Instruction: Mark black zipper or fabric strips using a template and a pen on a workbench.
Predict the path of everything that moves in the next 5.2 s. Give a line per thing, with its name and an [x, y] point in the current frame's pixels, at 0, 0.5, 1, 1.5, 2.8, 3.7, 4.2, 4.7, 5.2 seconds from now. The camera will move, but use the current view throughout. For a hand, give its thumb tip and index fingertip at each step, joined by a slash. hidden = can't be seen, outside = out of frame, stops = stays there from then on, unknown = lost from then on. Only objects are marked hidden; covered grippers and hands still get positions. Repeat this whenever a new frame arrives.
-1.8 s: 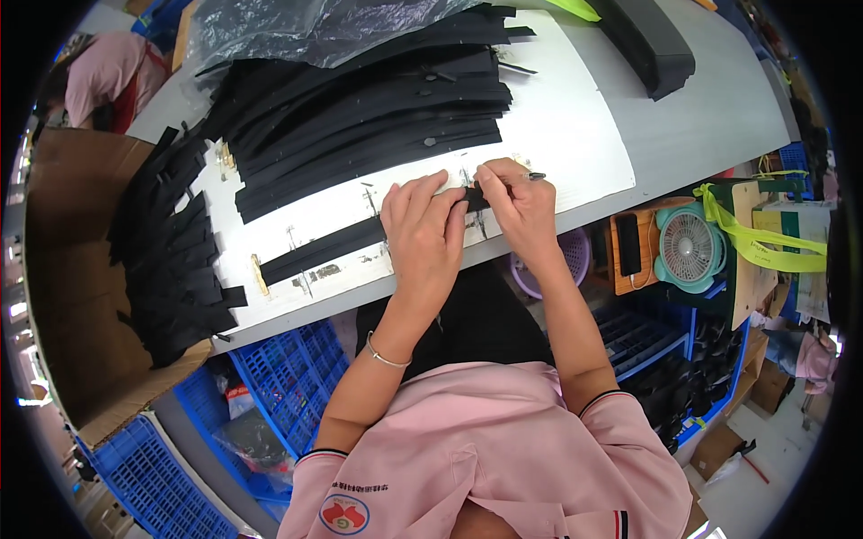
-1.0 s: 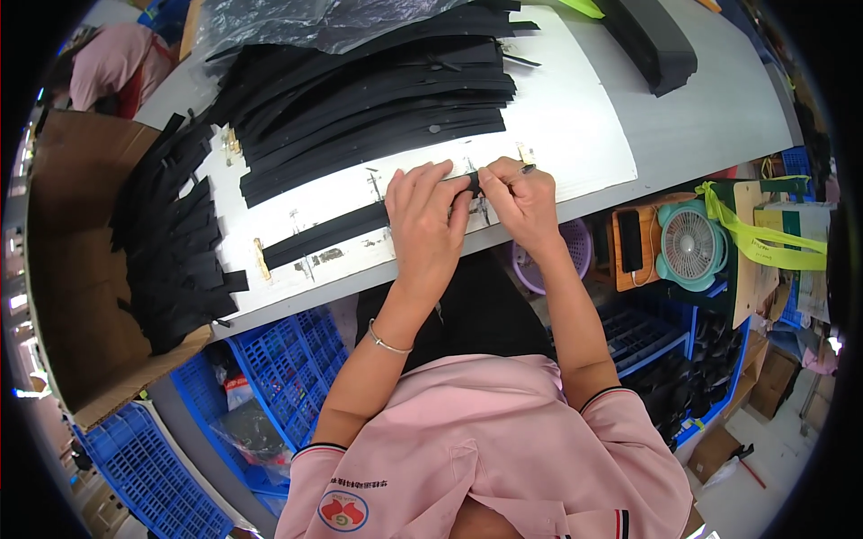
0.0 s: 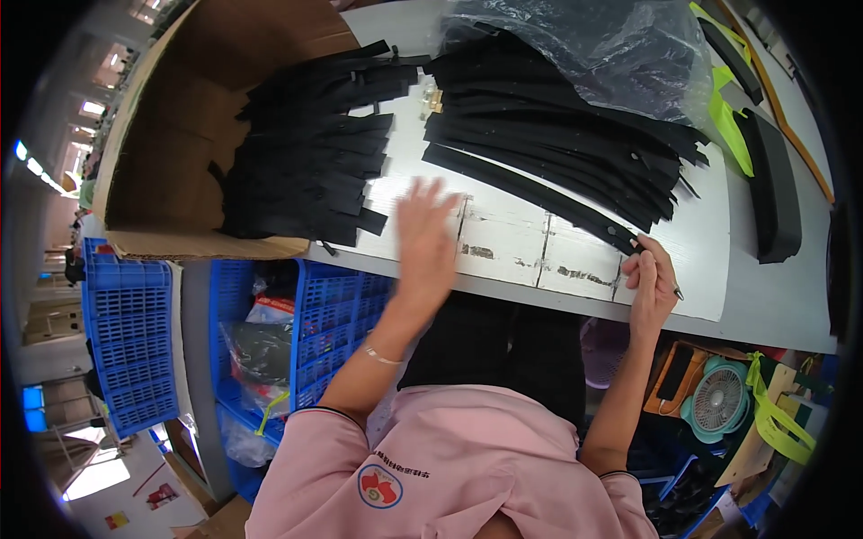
marking pen: [661, 274] [644, 274] [641, 282] [613, 313] [543, 249] [499, 231] [547, 245] [587, 245] [583, 247]
black zipper strip: [310, 212] [312, 204] [523, 209] [527, 232] [533, 245] stops
left hand: [441, 233]/[459, 197] [353, 212]/[351, 207] [583, 290]/[594, 275] [556, 290]/[564, 246] [477, 272]/[457, 223] [479, 274]/[455, 223] [476, 273]/[453, 223] [508, 292]/[489, 232] [534, 299]/[529, 252]
right hand: [644, 254]/[637, 240] [629, 244]/[631, 223] [627, 254]/[635, 236] [605, 296]/[622, 269] [506, 237]/[501, 226] [472, 229]/[473, 228] [516, 238]/[509, 243] [564, 233]/[561, 238] [561, 236]/[557, 240]

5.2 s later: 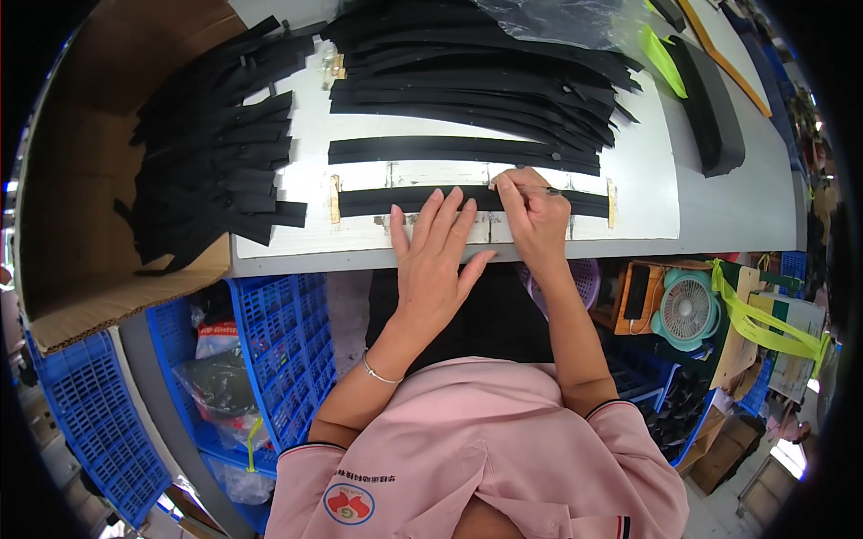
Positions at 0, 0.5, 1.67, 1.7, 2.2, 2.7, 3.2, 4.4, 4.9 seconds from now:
marking pen: [529, 189] [516, 193] [594, 191] [594, 192] [589, 199] [616, 203] [616, 199] [580, 258] [601, 261]
black zipper strip: [475, 198] [475, 198] [475, 198] [475, 198] [475, 198] [467, 123] [466, 163] stops
black zipper strip: hidden hidden hidden hidden hidden [224, 212] [224, 212] [472, 199] [476, 200]
left hand: [487, 255]/[470, 207] [482, 252]/[470, 206] [552, 211]/[552, 195] [552, 211]/[552, 195] [550, 209]/[551, 194] [549, 159]/[539, 104] [289, 215]/[283, 182] [494, 216]/[504, 196] [387, 238]/[375, 205]
right hand: [502, 182]/[499, 187] [495, 194]/[492, 200] [575, 184]/[570, 183] [575, 184]/[570, 183] [571, 193]/[567, 199] [597, 191]/[584, 193] [595, 184]/[585, 170] [574, 233]/[587, 213] [597, 229]/[607, 209]

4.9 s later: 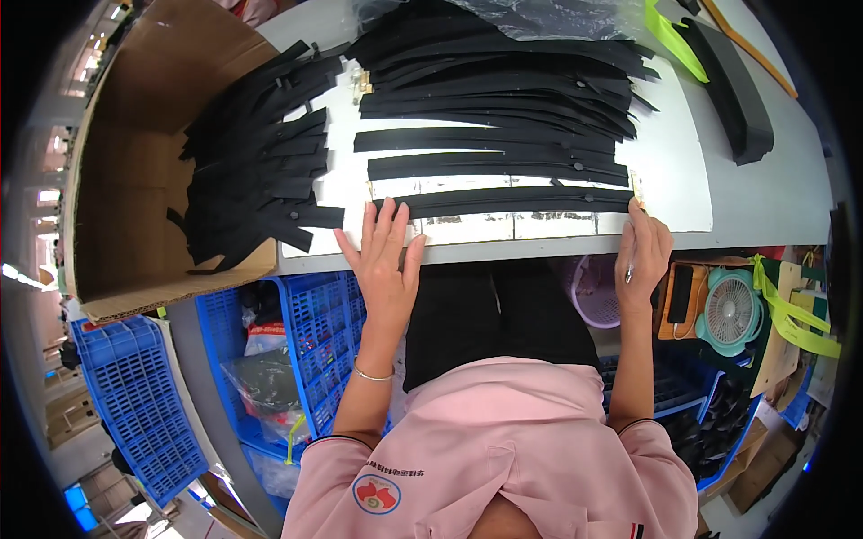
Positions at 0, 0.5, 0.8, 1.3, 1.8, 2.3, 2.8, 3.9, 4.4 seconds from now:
marking pen: [631, 256] [513, 189] [461, 188] [462, 191] [469, 198] [551, 181] [548, 182] [631, 185] [623, 186]
right hand: [626, 224]/[633, 202] [477, 187]/[468, 182] [431, 190]/[433, 190] [430, 196]/[434, 197] [441, 204]/[442, 211] [523, 177]/[524, 190] [520, 176]/[522, 187] [612, 175]/[600, 182] [605, 179]/[595, 188]

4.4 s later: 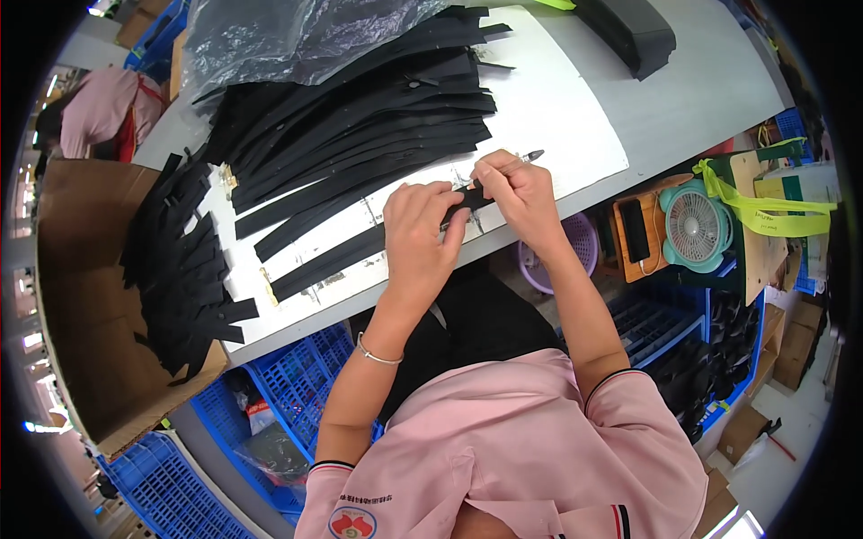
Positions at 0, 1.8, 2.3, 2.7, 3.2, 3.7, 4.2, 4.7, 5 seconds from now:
marking pen: [506, 167] hidden hidden hidden hidden [477, 273] [469, 252] [528, 225] [521, 241]
black zipper strip: [384, 236] [333, 108] hidden hidden hidden hidden hidden hidden hidden
black zipper strip: hidden hidden hidden [219, 315] [212, 318] [305, 267] [328, 262] [380, 227] [387, 213]
left hand: [461, 213]/[456, 201] [427, 109]/[395, 60] [275, 295]/[264, 262] [259, 295]/[255, 282] [256, 299]/[253, 292] [406, 238]/[403, 225] [398, 260]/[377, 225] [411, 239]/[386, 199] [418, 159]/[393, 126]
right hand: [481, 169]/[477, 181] [690, 508]/[699, 528] unknown

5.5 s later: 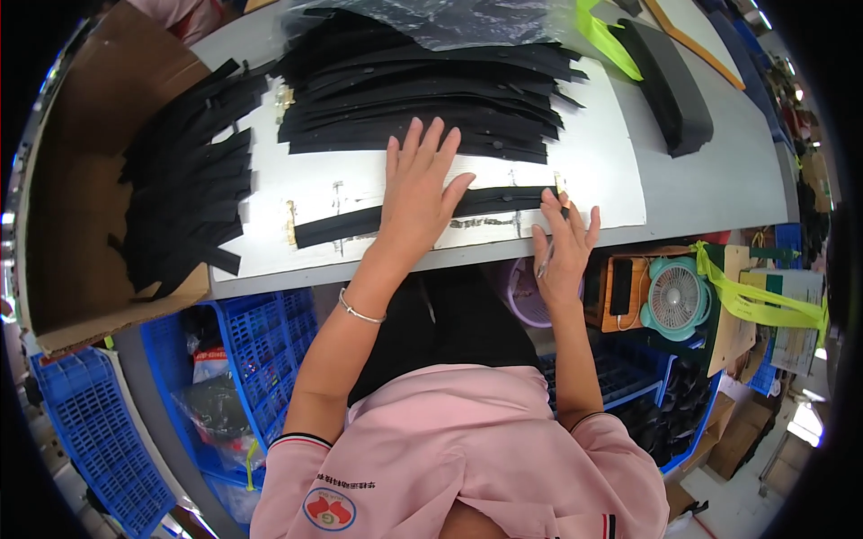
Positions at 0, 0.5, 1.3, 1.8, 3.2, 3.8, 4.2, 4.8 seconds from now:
marking pen: [547, 251] [555, 251] [396, 193] [382, 196] [471, 185] [477, 190] [464, 196] [557, 184]
left hand: [469, 177]/[454, 132] [371, 259]/[344, 219] [377, 248]/[337, 210] [379, 250]/[337, 211] [372, 251]/[331, 214] [427, 232]/[426, 210] [427, 230]/[428, 210] [435, 228]/[435, 207]
right hand: [534, 227]/[543, 207] [546, 224]/[551, 206] [364, 197]/[360, 190] [358, 199]/[359, 197] [446, 182]/[448, 191] [449, 188]/[449, 195] [442, 195]/[444, 202] [533, 174]/[526, 183]

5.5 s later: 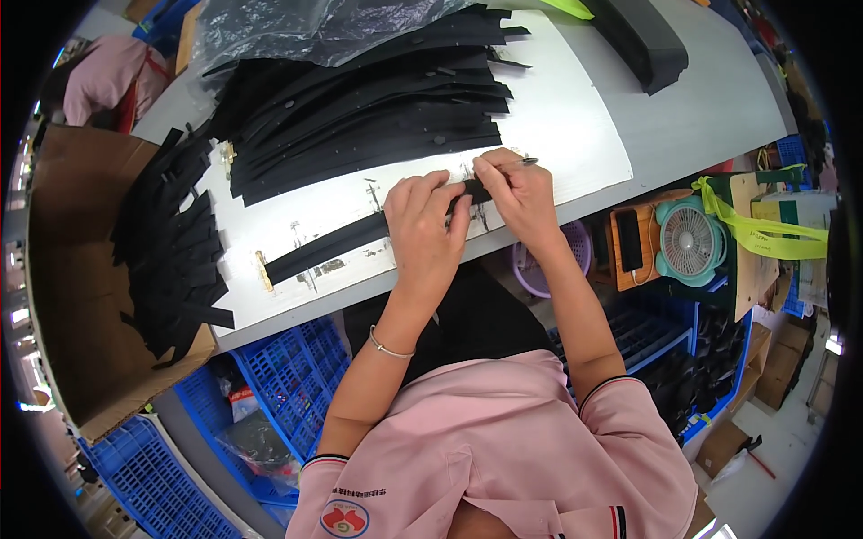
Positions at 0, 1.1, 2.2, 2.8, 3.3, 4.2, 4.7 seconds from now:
marking pen: [510, 164] [523, 171] [501, 179] [500, 177] [474, 259] [529, 227] [503, 231]
black zipper strip: [383, 224] [346, 165] [353, 179] [363, 176] stops
black zipper strip: hidden hidden [177, 251] [277, 268] [356, 237] [387, 218] [384, 220]
left hand: [464, 201]/[457, 190] [420, 159]/[383, 119] [201, 253]/[197, 254] [344, 237]/[345, 229] [411, 202]/[410, 190] [371, 281]/[340, 241] [352, 287]/[310, 251]
right hand: [479, 165]/[478, 172] [491, 153]/[477, 134] [476, 159]/[466, 138] [472, 158]/[469, 137] [458, 238]/[457, 212] [517, 202]/[508, 181] [477, 208]/[462, 192]

